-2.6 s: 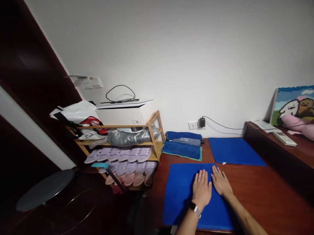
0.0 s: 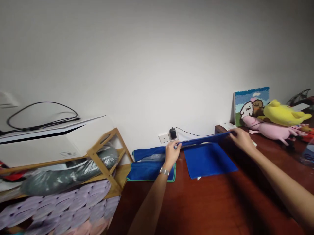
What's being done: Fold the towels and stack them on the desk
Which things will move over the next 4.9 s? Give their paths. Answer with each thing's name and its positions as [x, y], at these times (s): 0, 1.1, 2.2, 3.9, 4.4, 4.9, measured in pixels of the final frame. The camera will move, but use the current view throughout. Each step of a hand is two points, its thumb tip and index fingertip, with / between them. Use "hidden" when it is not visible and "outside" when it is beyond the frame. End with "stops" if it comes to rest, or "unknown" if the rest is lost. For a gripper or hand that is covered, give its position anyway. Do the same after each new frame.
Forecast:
dark blue towel with white tag: [205, 138] [209, 162] [212, 159] stops
blue towel with green trim: [150, 171] [150, 171] [158, 225] [176, 179] [183, 200] [185, 220]
left hand: [180, 144]/[181, 143] [197, 182]/[198, 182] outside [77, 164]/[75, 161] outside outside
right hand: [230, 134]/[228, 132] [238, 174]/[235, 171] outside [249, 131]/[244, 127] [259, 224]/[252, 218] outside

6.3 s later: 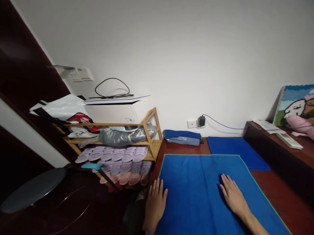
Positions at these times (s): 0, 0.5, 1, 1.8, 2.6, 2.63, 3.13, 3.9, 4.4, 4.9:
left hand: [167, 189]/[164, 178] [178, 162]/[176, 155] [171, 162]/[169, 155] stops
right hand: [219, 185]/[220, 175] [211, 161]/[211, 154] [220, 158]/[222, 152] [235, 160]/[237, 154] [217, 160]/[217, 154] [221, 160]/[221, 154] [208, 158]/[208, 151] [241, 162]/[242, 156] [235, 163]/[234, 157] [253, 186]/[253, 177]

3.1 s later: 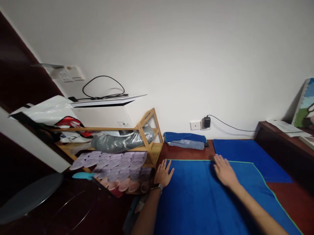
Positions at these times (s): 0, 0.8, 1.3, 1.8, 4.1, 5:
blue towel with green trim: [216, 197] [216, 197] [216, 197] [216, 197] [192, 206] [182, 221]
right hand: [215, 166]/[215, 158] [255, 171]/[255, 163] [249, 174]/[246, 165] [273, 204]/[271, 190] [176, 152]/[173, 154] [174, 159]/[176, 159]

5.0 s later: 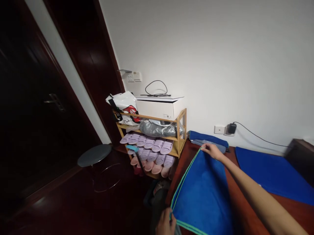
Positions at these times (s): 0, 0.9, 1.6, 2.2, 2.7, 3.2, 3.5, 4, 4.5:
blue towel with green trim: [204, 195] [235, 209] [233, 211] [214, 181] [213, 186] stops
left hand: [171, 214]/[174, 211] [169, 162]/[171, 160] [174, 152]/[172, 151] [200, 195]/[199, 182] [202, 191]/[202, 180] [193, 190]/[195, 179] [192, 190]/[195, 179] [195, 193]/[196, 180] [217, 200]/[218, 188]
right hand: [201, 149]/[202, 149] outside [307, 187]/[303, 180] [228, 204]/[230, 192] [237, 204]/[235, 196] [258, 166]/[261, 166] [245, 174]/[242, 170] [234, 197]/[235, 185] [228, 203]/[231, 192]

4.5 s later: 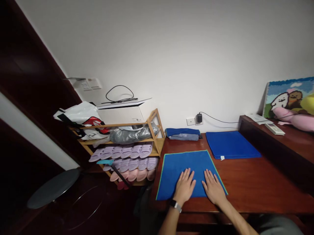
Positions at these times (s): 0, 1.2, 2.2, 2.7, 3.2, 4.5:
blue towel with green trim: [189, 173] [186, 179] [191, 177] stops
left hand: [194, 182]/[193, 172] [173, 179]/[170, 170] [185, 170]/[184, 162] [184, 157]/[183, 152] [179, 156]/[177, 151] [195, 159]/[194, 153]
right hand: [203, 181]/[205, 171] [201, 171]/[204, 163] [197, 158]/[199, 152] [199, 158]/[201, 152] [198, 156]/[200, 150] [200, 159]/[201, 153]

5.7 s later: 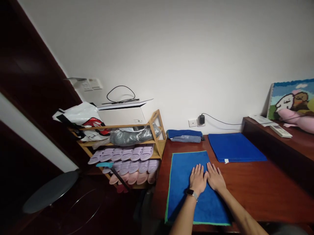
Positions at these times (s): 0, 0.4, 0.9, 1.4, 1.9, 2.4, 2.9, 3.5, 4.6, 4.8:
left hand: [205, 174]/[202, 166] [182, 178]/[178, 170] [200, 182]/[197, 172] [193, 184]/[190, 173] [187, 191]/[184, 178] [171, 205]/[169, 191] [207, 206]/[206, 189] [178, 211]/[176, 196] [195, 157]/[193, 153] [179, 157]/[177, 152]
right hand: [207, 172]/[207, 164] [207, 172]/[208, 164] [208, 184]/[209, 174] [208, 182]/[209, 172] [208, 190]/[209, 178] [211, 201]/[212, 187] [211, 202]/[210, 188] [208, 180]/[208, 170] [202, 157]/[203, 152] [202, 157]/[203, 151]

